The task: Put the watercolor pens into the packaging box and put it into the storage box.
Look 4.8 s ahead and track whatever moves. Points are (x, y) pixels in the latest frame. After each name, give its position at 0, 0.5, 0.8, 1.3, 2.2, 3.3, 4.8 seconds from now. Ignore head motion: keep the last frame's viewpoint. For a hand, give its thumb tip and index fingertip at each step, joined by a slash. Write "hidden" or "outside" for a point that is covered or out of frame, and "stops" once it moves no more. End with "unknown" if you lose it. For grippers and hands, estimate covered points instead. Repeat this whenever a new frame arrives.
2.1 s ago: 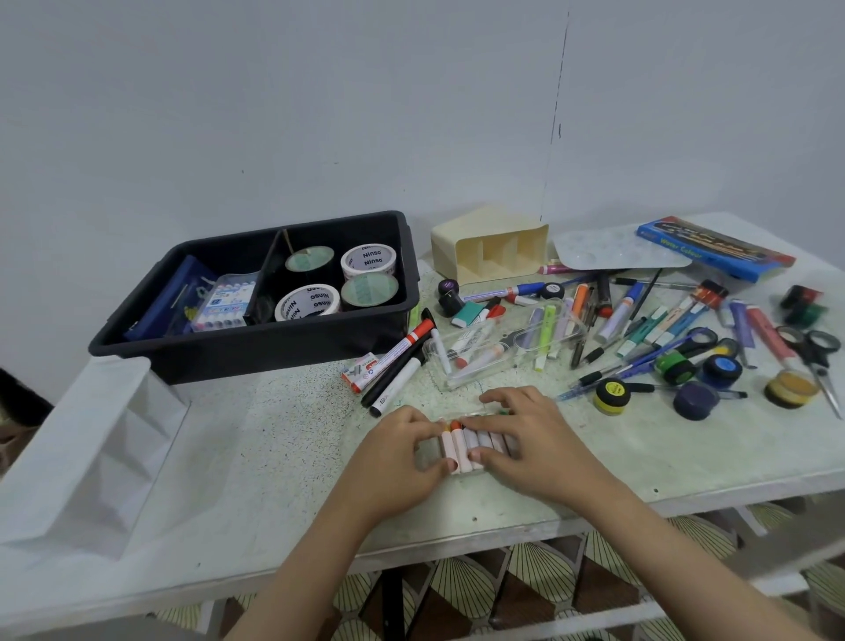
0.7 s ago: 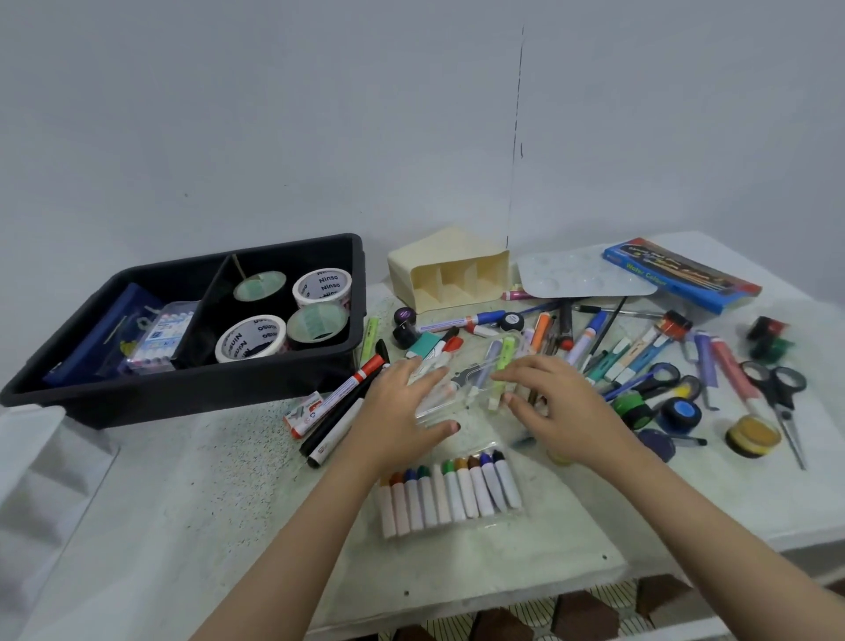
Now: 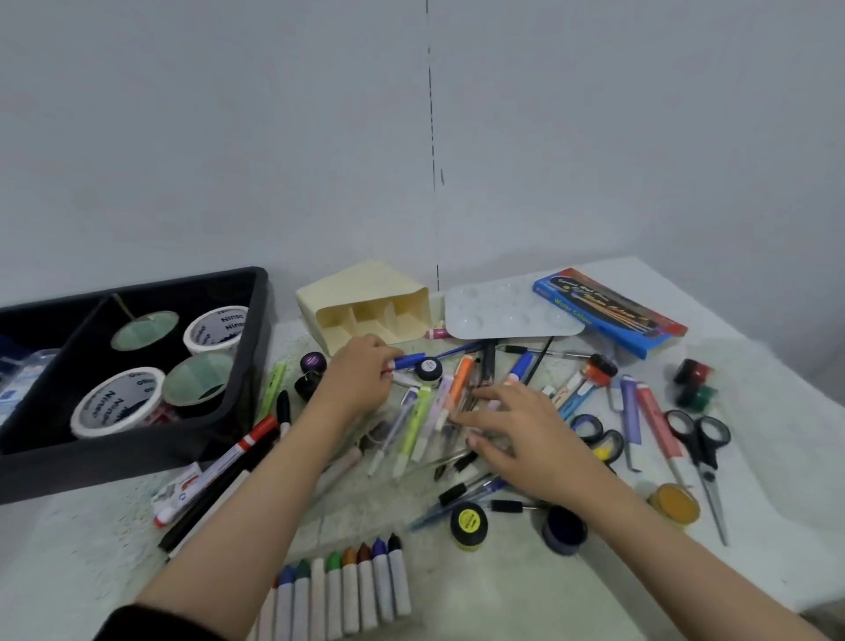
red-tipped white watercolor pen: (403, 379) (409, 377) (413, 371) (426, 345) (370, 431) (224, 619) (224, 622)
yellow-tipped white watercolor pen: hidden hidden hidden (564, 421) (553, 422) (239, 604) (233, 624)
left hand: (388, 364)/(404, 344) (407, 373)/(413, 370) (408, 372)/(415, 364) (424, 349)/(434, 337) (369, 427)/(372, 396) (227, 609)/(226, 557) outside/(230, 591)
right hand: (467, 429)/(448, 406) (557, 399)/(536, 384) (589, 390)/(571, 376) (568, 418)/(554, 404) (547, 416)/(535, 404) (237, 586)/(236, 584) (230, 588)/(233, 586)

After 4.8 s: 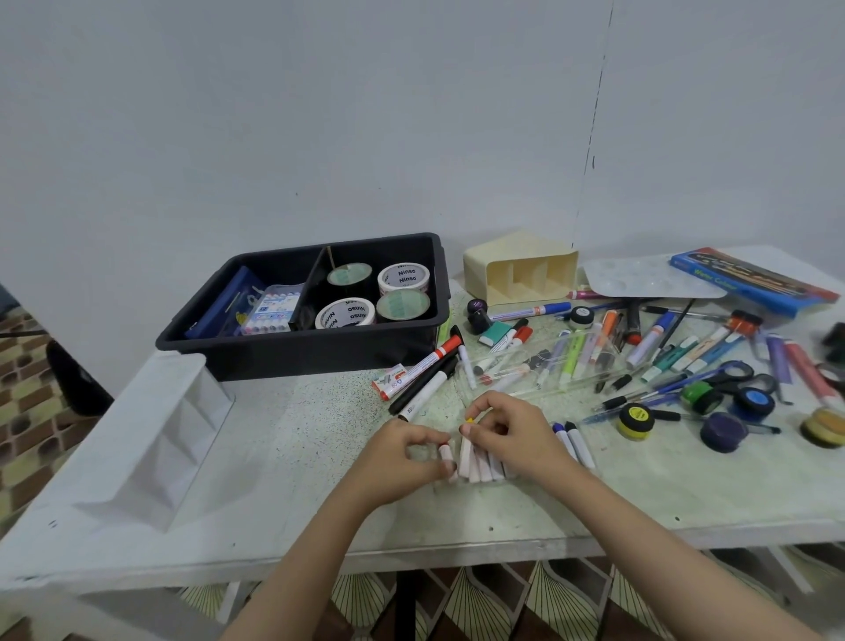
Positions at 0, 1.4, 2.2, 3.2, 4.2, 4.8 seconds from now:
clear tray of watercolor pens: (510, 455) (512, 453) (495, 456) (536, 442) stops
red-tipped white watercolor pen: (446, 457) (443, 459) (451, 453) hidden (472, 443) (459, 449)
yellow-tipped white watercolor pen: (466, 448) (457, 461) (463, 453) hidden (483, 441) (470, 449)
blue and red watercolor packaging box: (753, 280) (753, 280) (753, 280) (738, 261) (578, 352) (454, 454)
left hand: (453, 463)/(455, 434) (453, 467)/(446, 418) (474, 449)/(463, 403) (560, 358)/(561, 334) (555, 385)/(555, 307) (423, 491)/(438, 427)
right hand: (461, 426)/(467, 422) (452, 452)/(446, 428) (499, 438)/(487, 415) (743, 283)/(763, 261) (612, 381)/(587, 336) (510, 437)/(487, 399)

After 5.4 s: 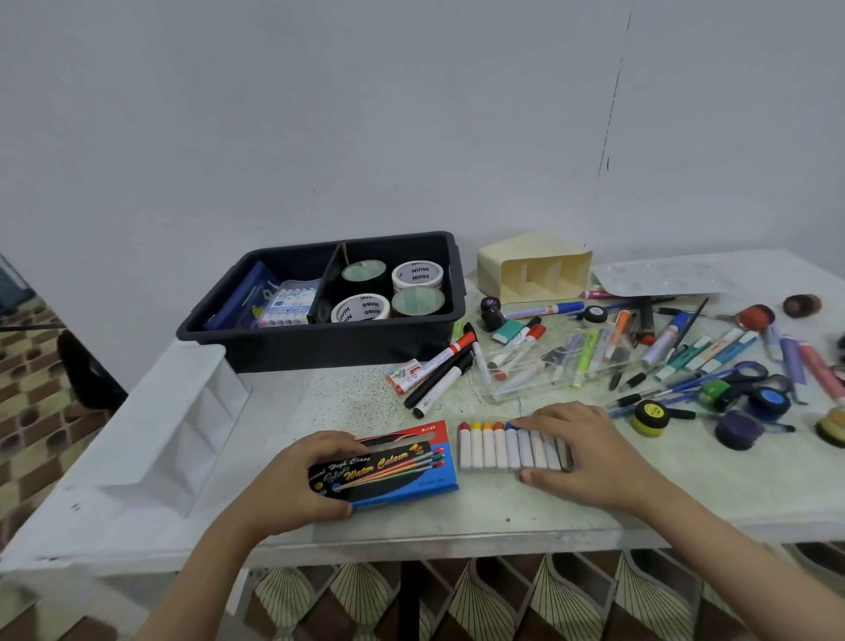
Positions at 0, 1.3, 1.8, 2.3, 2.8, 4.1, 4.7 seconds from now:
clear tray of watercolor pens: (515, 447) (514, 461) (502, 467) (506, 464) (495, 465) hidden hidden
blue and red watercolor packaging box: (384, 469) (396, 467) (411, 464) (412, 465) (413, 466) (443, 445) (461, 442)
left hand: (353, 510)/(373, 455) (376, 504)/(391, 436) (392, 497)/(402, 429) (391, 498)/(398, 424) (392, 504)/(401, 426) (434, 488)/(424, 414) (421, 457)/(435, 433)
right hand: (523, 471)/(506, 416) (529, 488)/(512, 409) (484, 502)/(478, 423) (522, 502)/(513, 418) (507, 501)/(500, 417) (490, 446)/(477, 417) (509, 402)/(504, 385)

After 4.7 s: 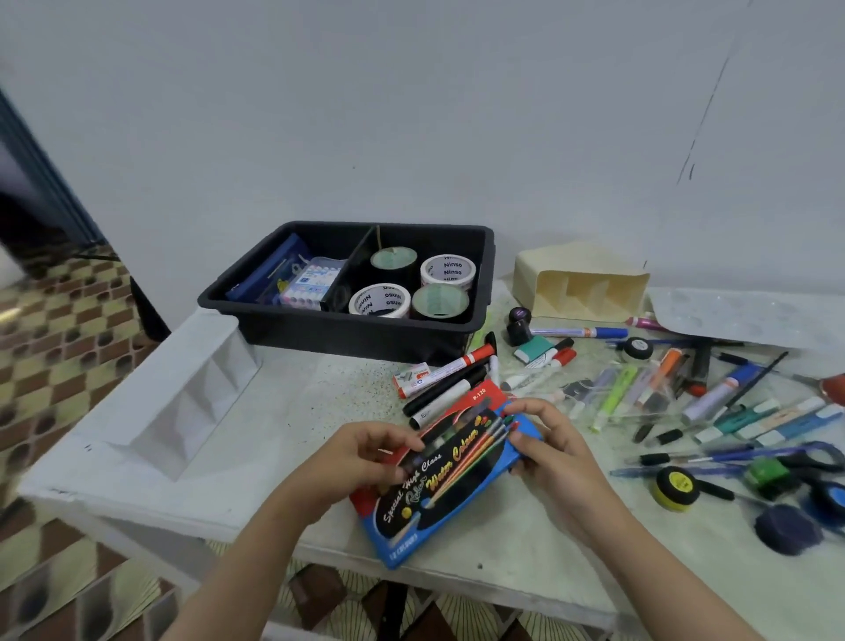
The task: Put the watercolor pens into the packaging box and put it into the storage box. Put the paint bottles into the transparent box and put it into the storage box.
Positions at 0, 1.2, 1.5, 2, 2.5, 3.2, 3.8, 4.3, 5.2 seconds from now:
blue and red watercolor packaging box: (446, 469) (316, 272) (314, 279) (316, 285) (308, 279) stops
left hand: (400, 477)/(419, 456) (232, 285)/(236, 256) (234, 287)/(236, 259) (232, 287)/(235, 259) (234, 289)/(235, 259) (411, 308)/(422, 286) (512, 328)/(504, 326) (564, 418)/(558, 364) (640, 405)/(641, 369)
right hand: (508, 437)/(504, 420) (312, 265)/(304, 249) (306, 269)/(310, 261) (281, 309)/(298, 274) (268, 290)/(293, 268) (528, 356)/(513, 329) (697, 409)/(683, 378) (682, 427)/(666, 393) outside

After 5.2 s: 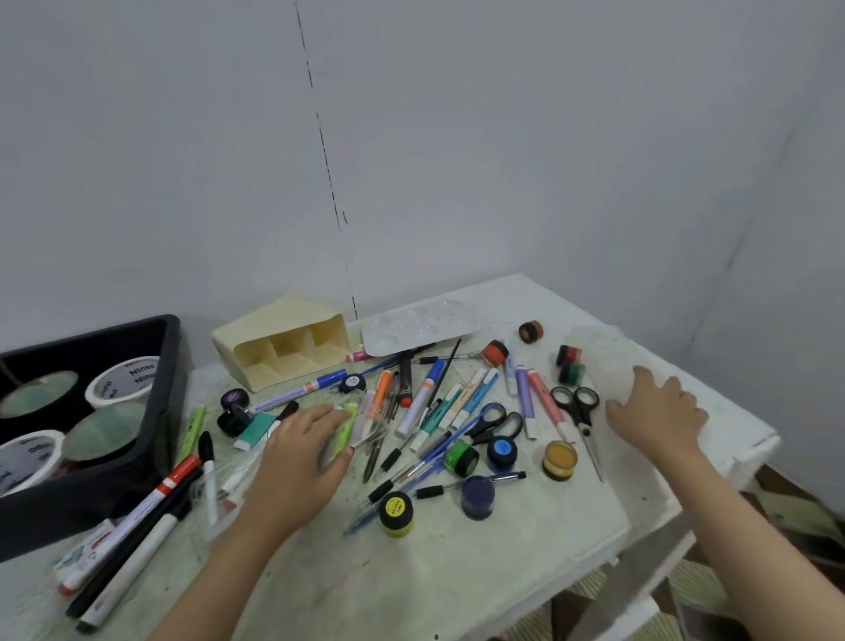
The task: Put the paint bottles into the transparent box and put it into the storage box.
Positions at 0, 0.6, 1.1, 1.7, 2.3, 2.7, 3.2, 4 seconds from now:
translucent compartment box: (629, 381) (509, 347) (424, 459) (336, 507) (258, 573) outside outside outside
purple paint bottle with black lid: (478, 497) (478, 497) (478, 497) (478, 497) (478, 497) (478, 497) (478, 497) (493, 528)
left hand: (353, 446)/(348, 409) (370, 418)/(362, 362) (359, 486)/(354, 379) (269, 579)/(268, 478) outside/(191, 539) outside/(137, 608) outside/(145, 620) (397, 526)/(398, 468)
right hand: (614, 401)/(639, 370) (529, 349)/(537, 291) (470, 413)/(421, 395) (411, 431)/(386, 438) (323, 594)/(292, 489) outside/(258, 573) outside/(278, 550) (469, 531)/(491, 511)

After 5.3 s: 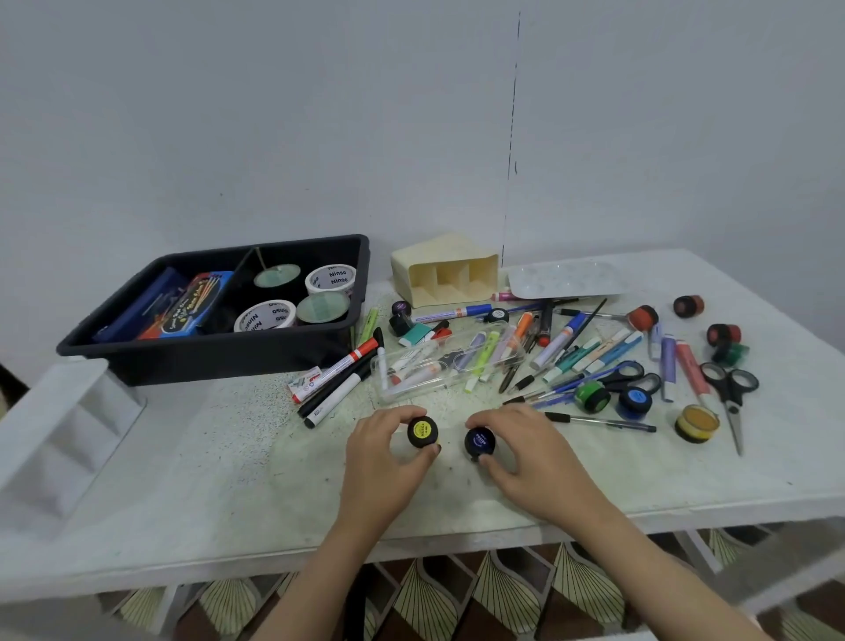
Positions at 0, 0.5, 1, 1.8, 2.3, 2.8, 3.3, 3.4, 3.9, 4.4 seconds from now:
yellow paint bottle with black lid: (422, 432) (448, 435) (455, 430) stops
green paint bottle with black lid: (593, 397) (593, 397) (593, 397) (593, 396) (478, 415) (467, 456) (459, 455) (456, 457) (458, 460) (466, 463)
blue paint bottle with black lid: (634, 402) (634, 402) (634, 402) (648, 394) (569, 420) (505, 441) (499, 446) (498, 448) (493, 456) (494, 454)
left hand: (437, 446)/(430, 412) (456, 446)/(458, 409) (484, 421)/(486, 395) (586, 395)/(614, 374) (477, 434)/(486, 395) (471, 476)/(475, 437) (463, 471)/(459, 444) (462, 473)/(458, 445) (467, 467)/(462, 446) (481, 431)/(492, 414)
right hand: (480, 454)/(467, 421) (483, 436)/(478, 399) (534, 419)/(528, 384) (638, 403)/(648, 365) (562, 429)/(557, 396) (505, 456)/(491, 420) (500, 462)/(483, 430) (499, 464)/(482, 431) (490, 469)/(474, 442) (579, 424)/(565, 405)

